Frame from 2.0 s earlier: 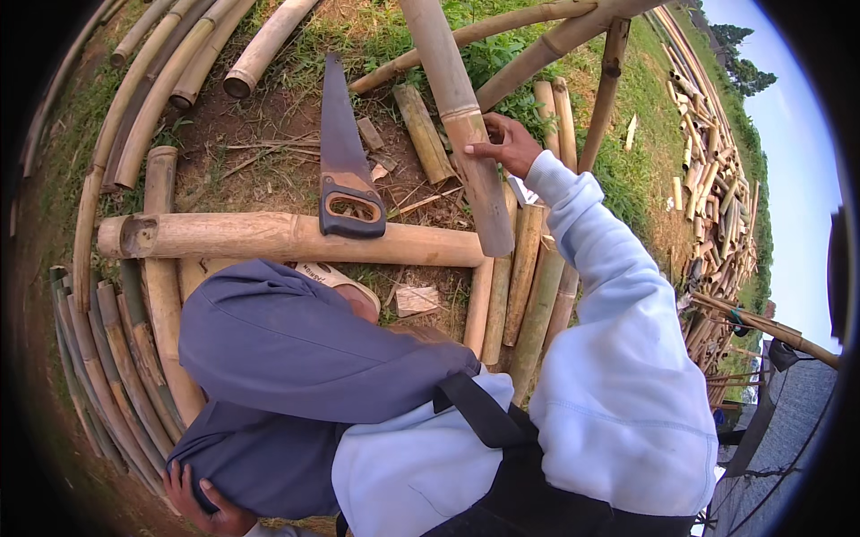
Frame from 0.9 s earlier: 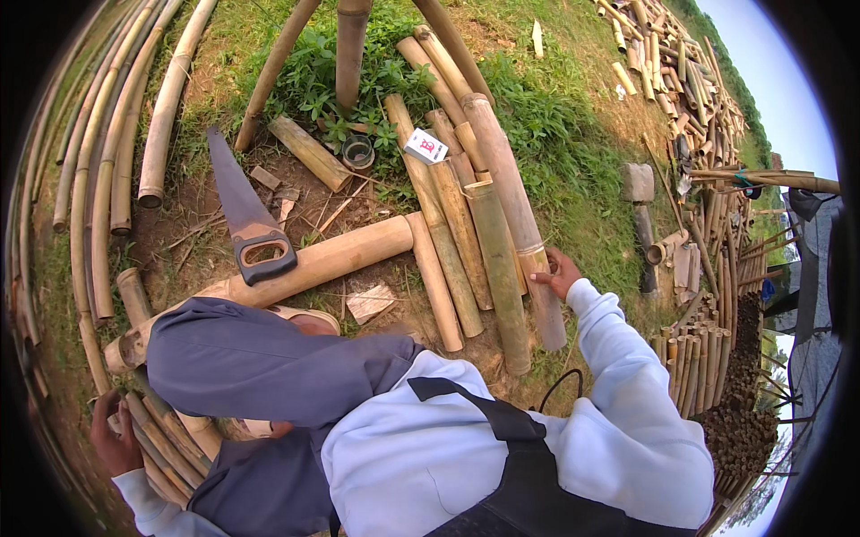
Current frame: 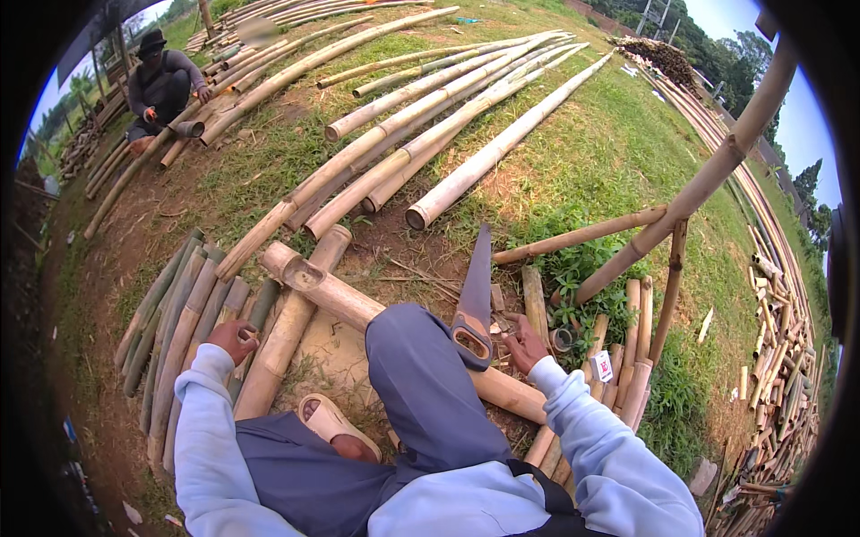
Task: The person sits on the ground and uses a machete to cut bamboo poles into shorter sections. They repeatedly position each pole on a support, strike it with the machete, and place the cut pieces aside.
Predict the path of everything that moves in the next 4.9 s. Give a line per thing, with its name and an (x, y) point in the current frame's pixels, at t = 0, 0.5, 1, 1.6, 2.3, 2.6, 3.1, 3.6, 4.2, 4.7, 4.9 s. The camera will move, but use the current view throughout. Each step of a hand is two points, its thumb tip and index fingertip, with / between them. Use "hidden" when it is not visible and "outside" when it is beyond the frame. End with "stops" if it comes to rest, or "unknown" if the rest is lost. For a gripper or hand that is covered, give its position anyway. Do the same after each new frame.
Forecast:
right hand: (502, 335)/(507, 322) (288, 277)/(291, 260) (346, 292)/(342, 275) (344, 295)/(342, 280) (346, 299)/(343, 283) (342, 295)/(340, 279) (341, 294)/(338, 277) (343, 292)/(340, 276) (345, 292)/(342, 277) (349, 296)/(345, 282) (354, 293)/(350, 278)

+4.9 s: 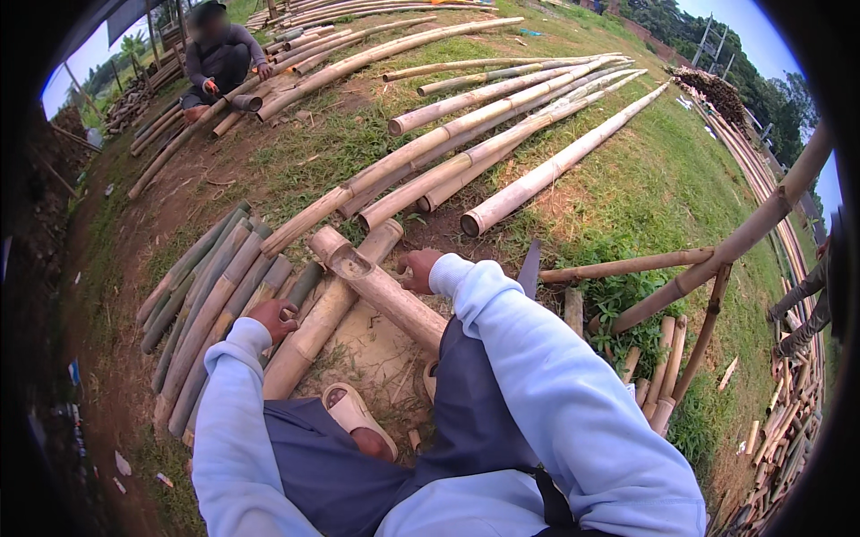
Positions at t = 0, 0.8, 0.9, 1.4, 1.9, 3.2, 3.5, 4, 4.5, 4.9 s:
long bamboo pole with split end: (430, 140) (430, 140) (430, 140) (430, 140) (430, 140) (430, 140) (420, 141) (441, 133) (471, 167) (464, 182)
left hand: (295, 326)/(292, 312) (288, 332)/(286, 315) (290, 332)/(287, 316) (285, 332)/(282, 317) (285, 331)/(284, 315) (284, 269)/(277, 259) (299, 246)/(284, 219) (299, 252)/(288, 233) (356, 288)/(342, 273) (365, 300)/(343, 281)
right hand: (405, 288)/(403, 272) (397, 288)/(395, 273) (397, 288)/(396, 274) (396, 288)/(394, 273) (399, 289)/(396, 273) (379, 360)/(361, 330) (395, 375)/(379, 343) (394, 375)/(373, 338) (388, 377)/(374, 347) (521, 290)/(521, 277)

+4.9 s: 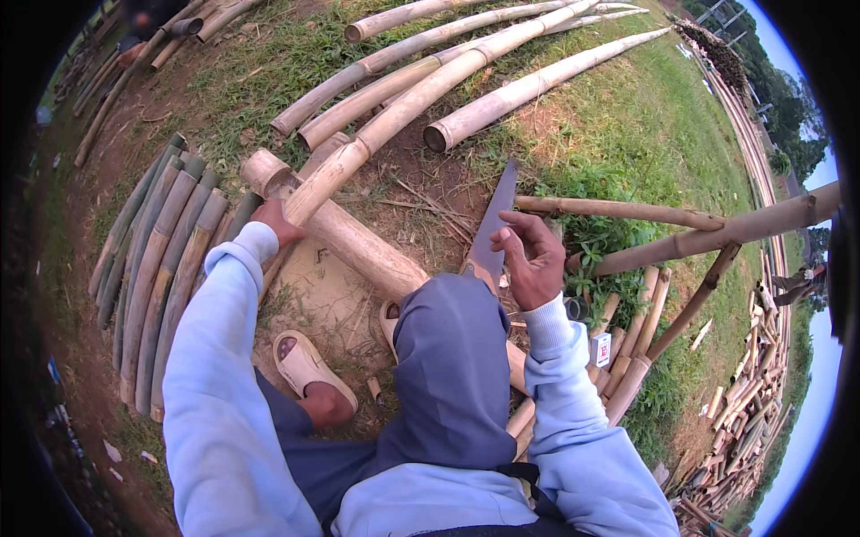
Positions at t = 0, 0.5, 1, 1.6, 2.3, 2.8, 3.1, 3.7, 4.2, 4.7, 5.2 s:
hand saw with black and orange handle: (490, 235) (492, 244) (494, 243) (537, 240) (401, 195) (398, 219) (389, 227) (333, 300) (343, 312) stops
long bamboo pole with split end: (430, 90) (413, 110) (424, 100) (416, 120) (333, 175) (349, 163) (371, 125) (369, 136) (367, 139) stops
left hand: (307, 236)/(283, 213) (313, 238)/(294, 211) (348, 198)/(333, 184) (315, 260)/(300, 237) (246, 322)/(220, 298) (241, 340)/(222, 323) (265, 276)/(246, 260) (277, 271)/(255, 252) (275, 274)/(260, 263) stops
right hand: (498, 235)/(498, 218) (463, 301)/(473, 288) (464, 311)/(475, 297) (535, 279)/(543, 273) (472, 330)/(477, 306) (428, 316)/(432, 293) (429, 325)/(434, 312) (380, 370)/(379, 356) (392, 395)/(382, 375) (389, 381)/(383, 368) (387, 387)/(390, 382)

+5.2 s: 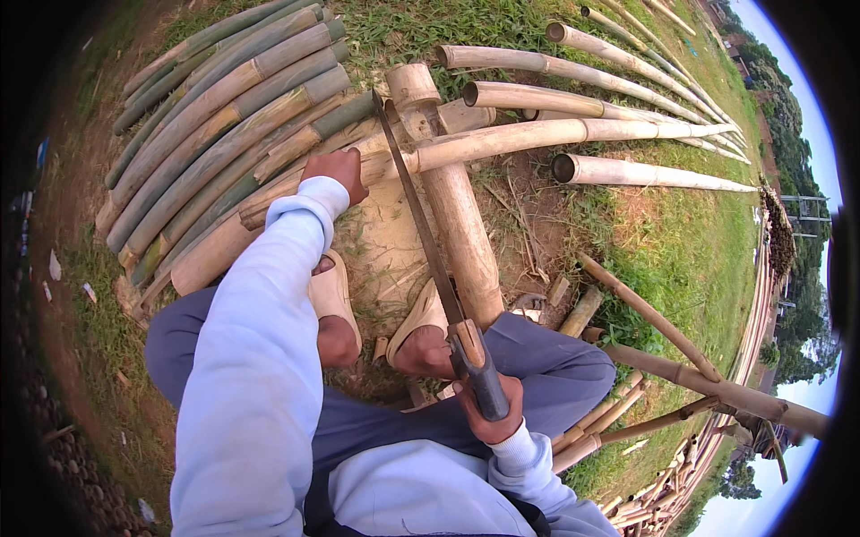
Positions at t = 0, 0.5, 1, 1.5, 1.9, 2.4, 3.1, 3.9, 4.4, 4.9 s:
hand saw with black and orange handle: (439, 275) (443, 273) (440, 277) (413, 160) (443, 290) (426, 237) (447, 286) (425, 231) (450, 290) (444, 281)
right hand: (452, 373)/(457, 370) (460, 375)/(456, 360) (456, 382)/(457, 356) (414, 236)/(429, 225) (462, 400)/(466, 381) (442, 334)/(447, 317) (467, 403)/(469, 378) (445, 331)/(448, 314) (472, 400)/(474, 375) (463, 388)/(465, 369)

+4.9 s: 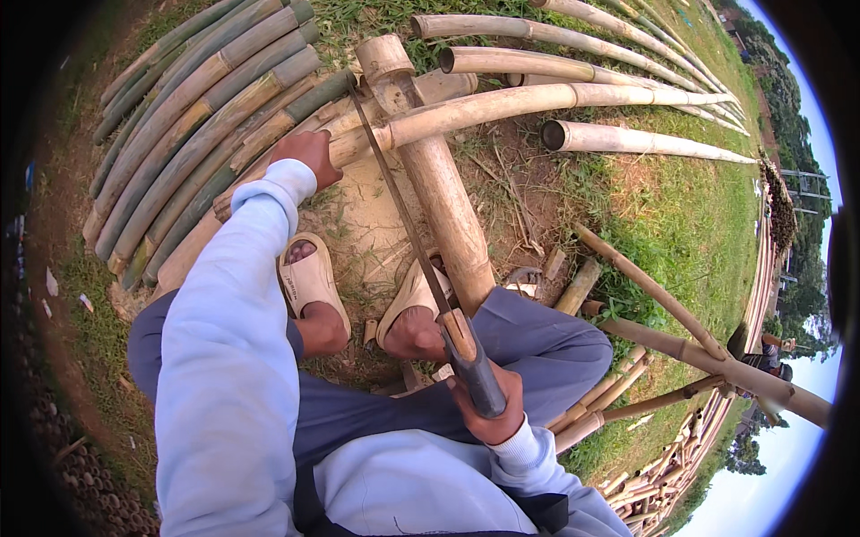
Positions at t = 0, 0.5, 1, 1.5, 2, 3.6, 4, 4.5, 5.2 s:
hand saw with black and orange handle: (423, 262) (391, 178) (383, 145) (398, 189) (433, 271) (403, 221) (400, 195) (420, 239) (399, 191)
long bamboo pole with split end: (513, 101) (517, 100) (518, 103) (516, 106) (511, 101) (513, 107) (516, 120) stops
left hand: (335, 170)/(320, 147) (334, 169)/(319, 147) (340, 167)/(324, 146) (340, 174)/(325, 151) (338, 173)/(323, 149) (339, 181)/(323, 159) (349, 193)/(333, 174) (344, 178)/(327, 159) (347, 188)/(332, 161)
right hand: (448, 375)/(450, 355) (411, 285)/(415, 272) (400, 239)/(406, 235) (424, 303)/(426, 290) (460, 382)/(461, 363) (422, 311)/(426, 291) (423, 291)/(429, 279) (449, 347)/(455, 337) (421, 284)/(424, 272)

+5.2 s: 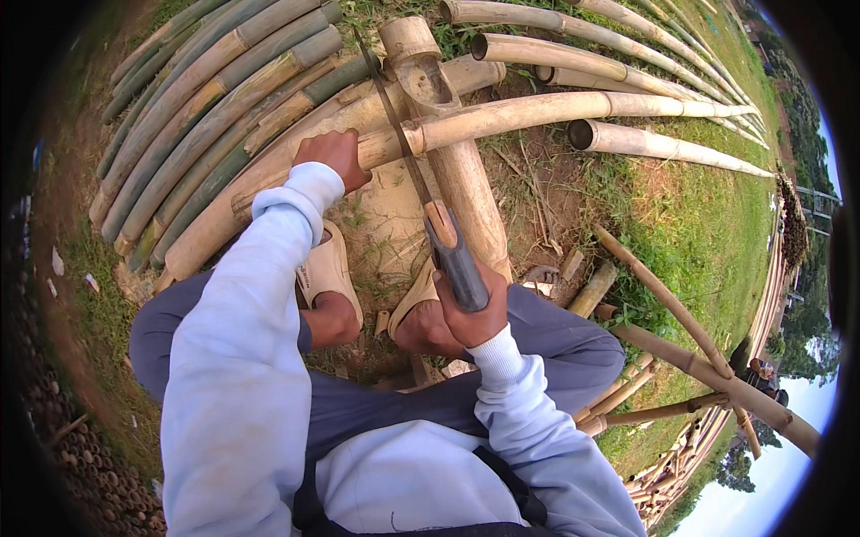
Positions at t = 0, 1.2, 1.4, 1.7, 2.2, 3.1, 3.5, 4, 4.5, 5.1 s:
hand saw with black and orange handle: (418, 181) (411, 160) (425, 212) (433, 227) (446, 271) (399, 150) (431, 226) (446, 270) stops
right hand: (438, 280)/(441, 267) (431, 256)/(438, 243) (444, 317)/(452, 298) (460, 336)/(463, 327) (471, 390)/(478, 375) (412, 246)/(420, 231) (451, 327)/(455, 309) (473, 386)/(478, 372) (465, 388)/(472, 365) (471, 394)/(474, 375)

